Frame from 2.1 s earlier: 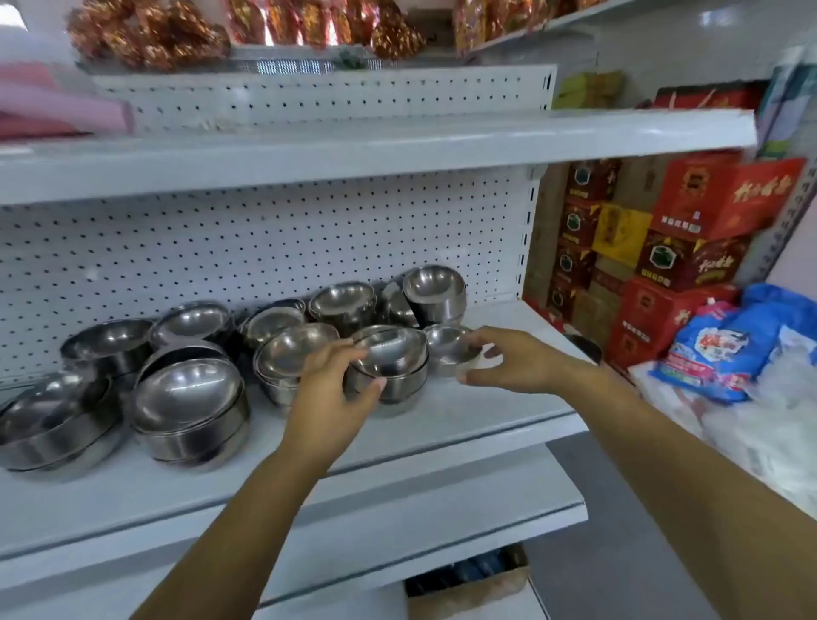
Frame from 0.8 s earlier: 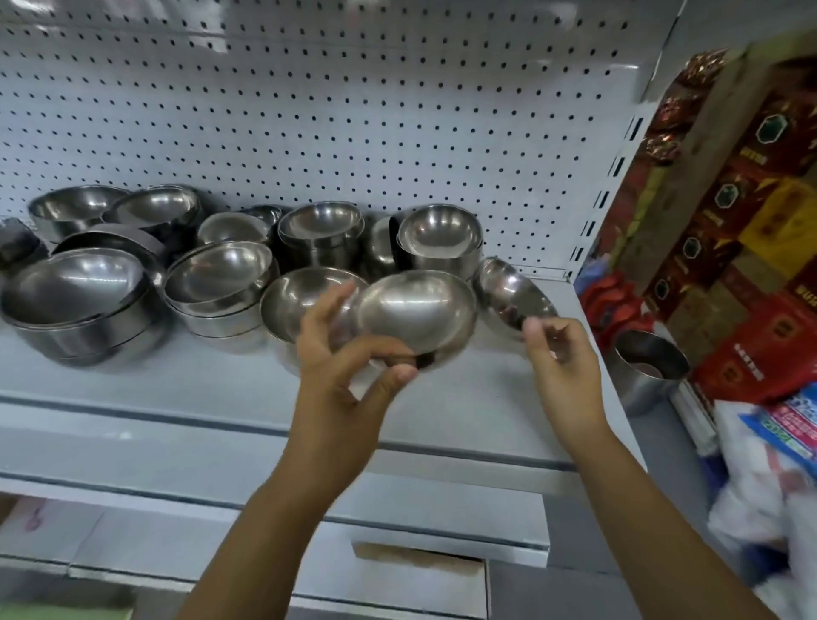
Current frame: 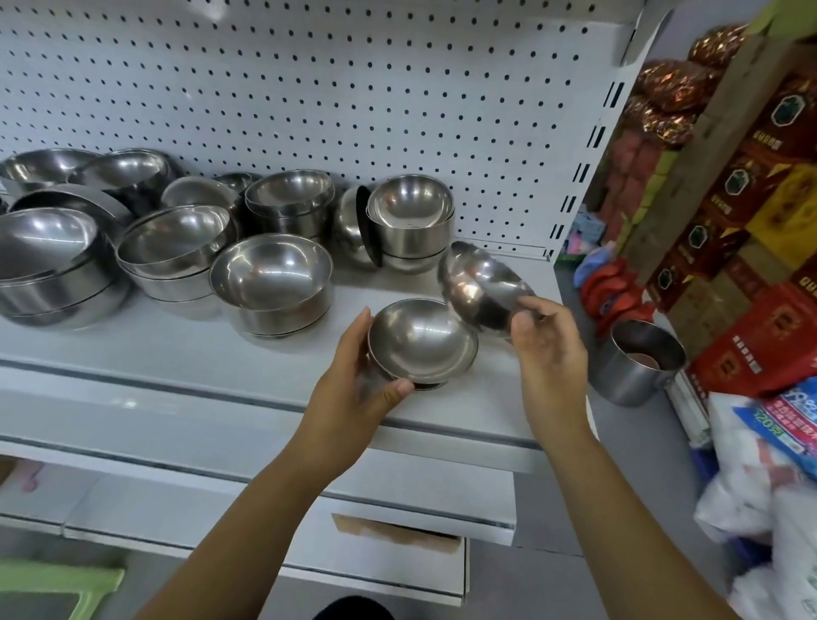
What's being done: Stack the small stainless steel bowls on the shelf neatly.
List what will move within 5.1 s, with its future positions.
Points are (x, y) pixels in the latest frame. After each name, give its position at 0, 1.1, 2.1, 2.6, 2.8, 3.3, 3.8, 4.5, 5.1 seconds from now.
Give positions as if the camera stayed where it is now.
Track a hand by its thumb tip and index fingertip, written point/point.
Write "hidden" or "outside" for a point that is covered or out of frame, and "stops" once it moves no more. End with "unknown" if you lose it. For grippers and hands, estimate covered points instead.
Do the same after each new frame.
small stainless steel bowl: (423, 341) (444, 369) (451, 366) (450, 359) (447, 357) (445, 361) (454, 364) (451, 360) (447, 358)
small stainless steel bowl: (485, 289) (453, 321) (461, 316) (461, 310) (457, 308) (456, 311) (466, 314) (458, 348) (453, 348)
small stainless steel bowl: (356, 226) (356, 226) (356, 226) (356, 226) (360, 200) (367, 174) (409, 190) (456, 300) (458, 300)
left hand: (409, 385)/(374, 311) (428, 379)/(401, 343) (365, 212)/(335, 216) (370, 214)/(343, 226) (371, 214)/(349, 230) (371, 182)/(335, 172) (377, 190)/(373, 196) (407, 264)/(412, 285) (409, 272)/(408, 293)
right hand: (503, 317)/(508, 304) (462, 354)/(481, 301) (425, 383)/(488, 296) (424, 371)/(485, 293) (422, 371)/(482, 293) (420, 375)/(481, 293) (425, 382)/(495, 290) (431, 379)/(499, 288) (431, 378)/(509, 285)

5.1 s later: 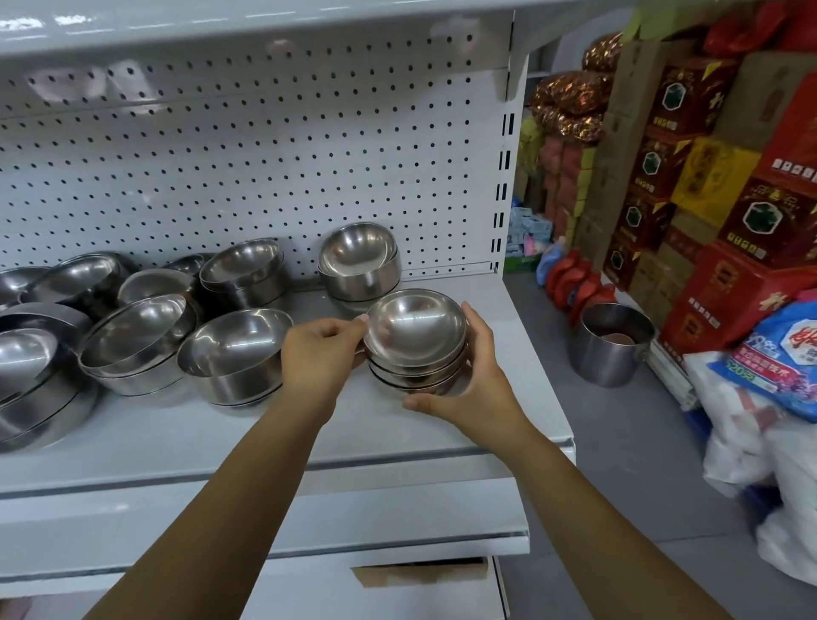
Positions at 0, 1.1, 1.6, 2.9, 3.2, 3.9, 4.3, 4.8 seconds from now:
small stainless steel bowl: (416, 386) (409, 375) (410, 372) (411, 375) (412, 373) (413, 374) (361, 363) (361, 361)
small stainless steel bowl: (416, 376) (412, 365) (413, 362) (414, 364) (416, 363) (413, 363) (360, 354) (358, 351)
small stainless steel bowl: (415, 330) (415, 323) (415, 322) (411, 352) (412, 352) (411, 353) (356, 344) (354, 342)
small stainless steel bowl: (357, 249) (357, 249) (359, 249) (427, 306) (429, 310) (407, 309) (346, 304) (343, 301)
left hand: (364, 315)/(367, 334) (337, 241)/(329, 235) (331, 236)/(329, 237) (387, 279)/(387, 272) (390, 279)/(388, 275) (350, 308)/(367, 311) (237, 330)/(252, 334) (160, 338)/(143, 338)
right hand: (405, 408)/(456, 306) (398, 389)/(465, 308) (400, 385)/(465, 307) (402, 386)/(464, 308) (403, 386)/(460, 310) (384, 391)/(436, 299) (337, 380)/(379, 290) (335, 376)/(377, 290)

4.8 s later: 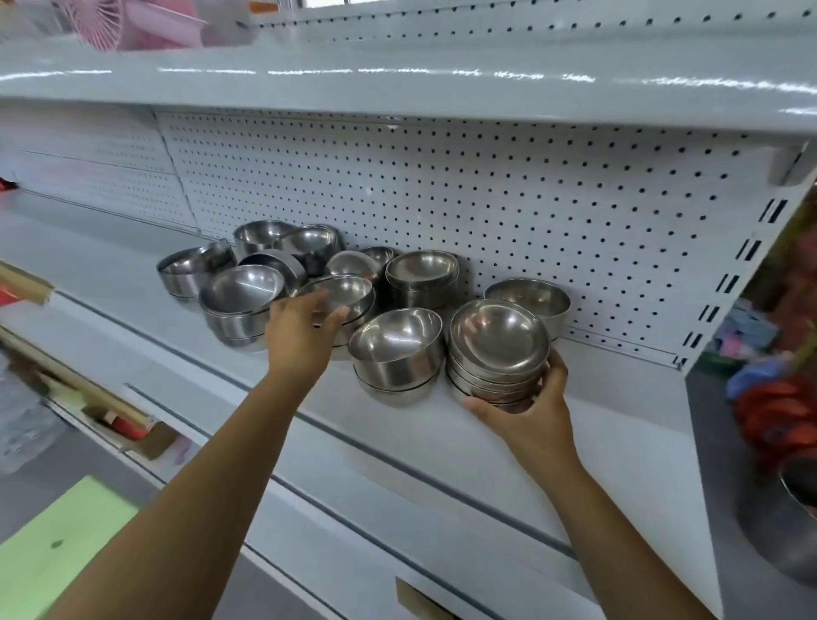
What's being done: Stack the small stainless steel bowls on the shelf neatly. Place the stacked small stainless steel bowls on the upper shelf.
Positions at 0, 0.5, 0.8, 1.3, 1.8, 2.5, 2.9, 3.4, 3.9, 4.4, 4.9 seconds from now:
small stainless steel bowl: (493, 400) (493, 398) (496, 401) (499, 404) (495, 405) (489, 407) (502, 413) outside hidden hidden hidden
small stainless steel bowl: (494, 390) (494, 389) (496, 392) (500, 394) (496, 395) (491, 397) (508, 403) outside hidden hidden hidden
small stainless steel bowl: (495, 381) (496, 380) (498, 383) (502, 385) (499, 386) (495, 387) (513, 393) outside hidden hidden hidden
small stainless steel bowl: (498, 337) (498, 339) (502, 339) (503, 374) (500, 377) (497, 377) (519, 383) outside hidden hidden hidden
small stainless steel bowl: (340, 295) (349, 284) (418, 262) (509, 331) (505, 331) (509, 332) (554, 338) (811, 591) hidden hidden hidden
left hand: (346, 309)/(335, 304) (351, 286)/(353, 298) (421, 278)/(420, 280) (501, 357)/(501, 358) (494, 365)/(490, 308) (473, 365)/(474, 294) (487, 364)/(512, 293) (642, 575)/(731, 467) unknown
right hand: (464, 403)/(535, 339) (464, 403)/(533, 341) (467, 406)/(537, 344) (466, 408)/(537, 346) (466, 409)/(538, 346) (464, 422)/(535, 351) (486, 428)/(572, 370) outside unknown

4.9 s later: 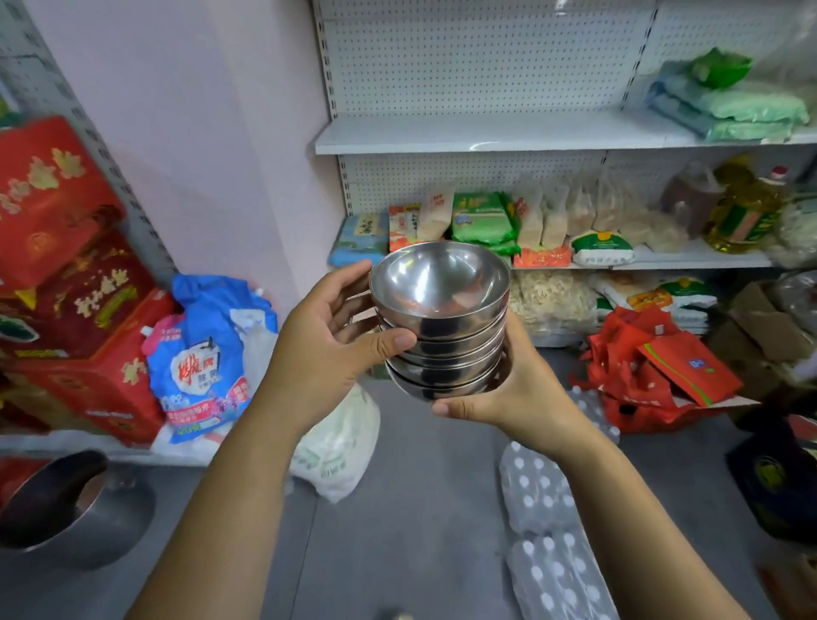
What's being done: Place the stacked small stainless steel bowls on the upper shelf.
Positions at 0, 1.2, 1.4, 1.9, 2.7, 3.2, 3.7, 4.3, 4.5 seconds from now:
small stainless steel bowl: (444, 389) (426, 148) (419, 137) (382, 91) (375, 108) (372, 114) (364, 108) (352, 109) (352, 111)
small stainless steel bowl: (444, 375) (425, 143) (418, 132) (382, 87) (373, 104) (371, 110) (362, 104) (351, 105) (351, 106)
small stainless steel bowl: (443, 359) (424, 130) (417, 120) (381, 77) (372, 96) (370, 102) (362, 97) (350, 98) (349, 98)
small stainless steel bowl: (442, 345) (423, 125) (416, 115) (381, 72) (371, 93) (369, 98) (361, 93) (349, 93) (348, 93)
small stainless steel bowl: (439, 286) (419, 104) (413, 96) (379, 57) (367, 79) (364, 85) (358, 81) (346, 83) (345, 83)
left hand: (407, 335)/(378, 261) (409, 133)/(389, 115) (405, 119)/(384, 106) (372, 77)/(356, 64) (360, 97)/(345, 86) (358, 104)/(342, 95) (341, 123)/(327, 134) (336, 125)/(325, 135) (335, 128)/(325, 134)
right hand: (436, 404)/(468, 299) (424, 179)/(431, 143) (418, 166)/(425, 134) (382, 117)/(392, 92) (372, 126)/(375, 102) (367, 129)/(369, 108) (357, 121)/(365, 105) (348, 119)/(358, 109) (348, 119)/(358, 109)

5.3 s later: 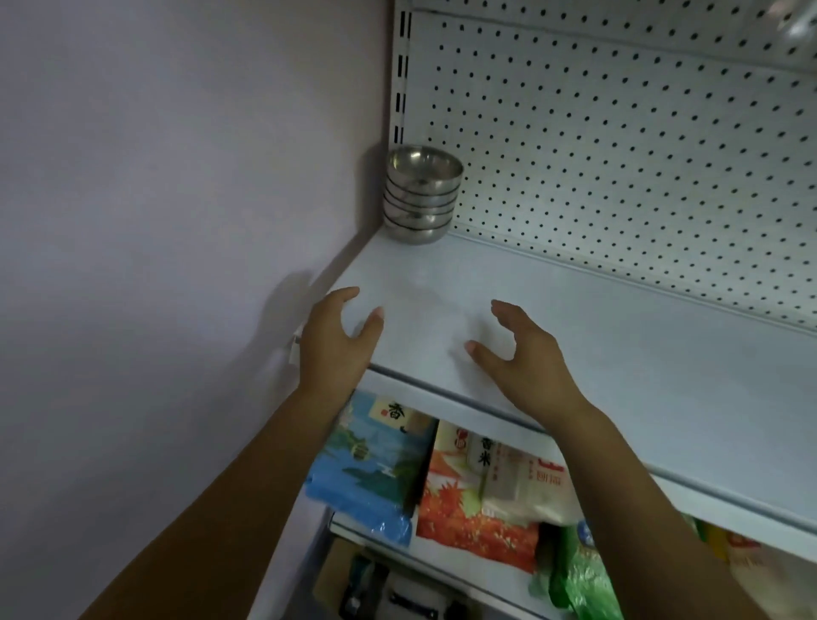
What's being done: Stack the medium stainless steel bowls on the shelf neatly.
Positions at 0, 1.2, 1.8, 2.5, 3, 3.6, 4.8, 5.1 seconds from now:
right hand: (469, 341)/(494, 299) outside unknown

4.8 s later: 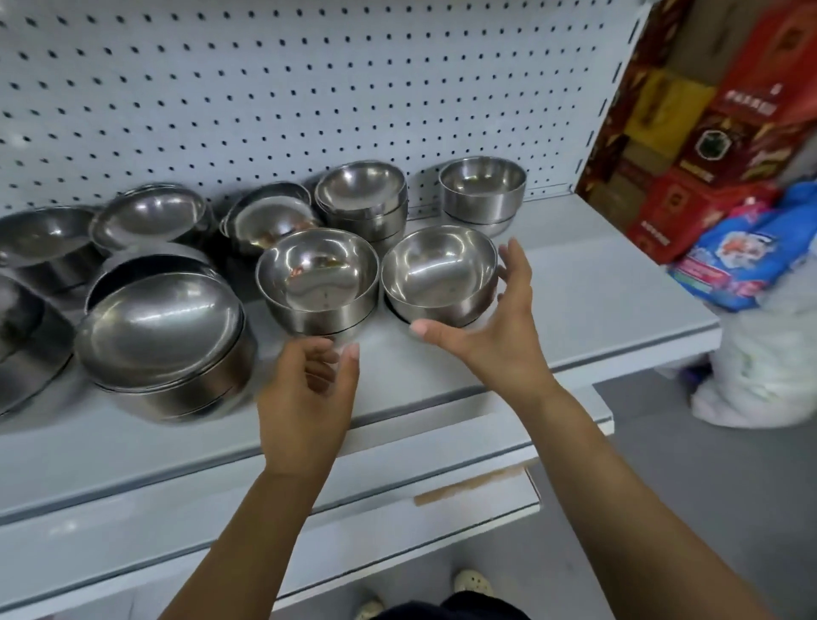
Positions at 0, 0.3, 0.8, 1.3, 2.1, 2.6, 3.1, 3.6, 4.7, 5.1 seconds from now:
medium stainless steel bowl: (440, 272) (438, 275) (409, 312) (506, 340) (538, 297) (539, 286) (536, 287) (534, 302) (530, 320) (534, 319)
medium stainless steel bowl: (481, 188) (481, 188) (481, 188) (481, 188) (481, 188) (481, 188) (484, 182) (540, 225) (533, 263) (539, 263)
left hand: (349, 344)/(330, 346) (354, 349)/(343, 355) (288, 334)/(340, 337) (389, 364)/(392, 351) (534, 360)/(493, 306) (574, 336)/(513, 265) (566, 334)/(511, 275) (557, 321)/(497, 266) (423, 297)/(397, 301) (382, 292)/(350, 298)
right hand: (412, 333)/(494, 242) (406, 317)/(474, 240) (367, 384)/(457, 276) (473, 393)/(559, 314) (551, 347)/(574, 268) (520, 202)/(526, 171) (503, 203)/(514, 190) (586, 264)/(586, 234) (550, 320)/(580, 221) (552, 320)/(593, 221)

